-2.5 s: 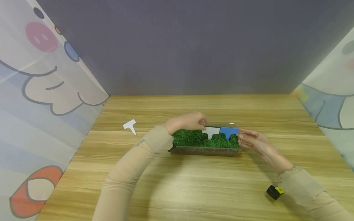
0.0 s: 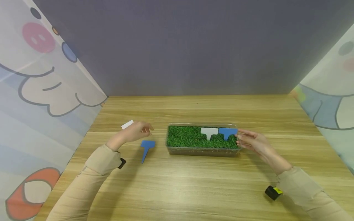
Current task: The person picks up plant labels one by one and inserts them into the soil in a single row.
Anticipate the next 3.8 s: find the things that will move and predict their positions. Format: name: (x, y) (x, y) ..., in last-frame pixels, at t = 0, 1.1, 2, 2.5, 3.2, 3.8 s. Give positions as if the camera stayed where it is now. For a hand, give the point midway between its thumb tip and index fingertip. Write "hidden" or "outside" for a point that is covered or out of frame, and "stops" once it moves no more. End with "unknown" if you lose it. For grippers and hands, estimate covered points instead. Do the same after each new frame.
left hand: (150, 133) (146, 146) (148, 149) (148, 149) (146, 149) (145, 148)

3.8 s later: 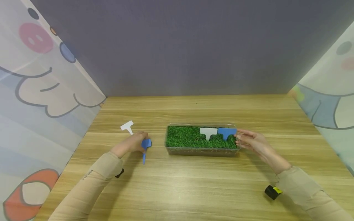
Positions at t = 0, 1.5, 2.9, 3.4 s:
blue T-shaped plant label: (146, 145) (145, 144) (157, 123) (168, 121)
left hand: (144, 149) (143, 140) (156, 119) (168, 117)

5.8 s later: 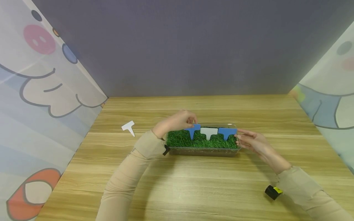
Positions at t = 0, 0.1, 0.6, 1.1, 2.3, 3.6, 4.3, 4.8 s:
left hand: (196, 127) (196, 127) (196, 130) (195, 131) (195, 130) (170, 122) (151, 122) (140, 121)

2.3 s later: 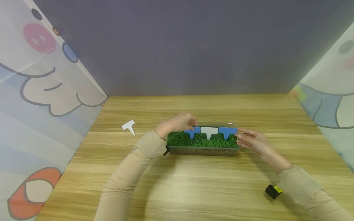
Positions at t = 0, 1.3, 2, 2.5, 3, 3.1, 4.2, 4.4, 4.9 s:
left hand: (196, 130) (170, 121) (152, 121) (140, 120) (131, 120) (130, 120) (125, 125) stops

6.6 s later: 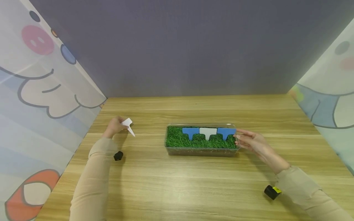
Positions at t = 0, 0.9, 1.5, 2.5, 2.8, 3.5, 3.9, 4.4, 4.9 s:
white T-shaped plant label: (128, 124) (132, 120) (137, 115) (156, 112) (161, 115) (171, 123) (172, 125) stops
left hand: (121, 125) (126, 118) (132, 112) (152, 109) (158, 112) (169, 121) (170, 124) stops

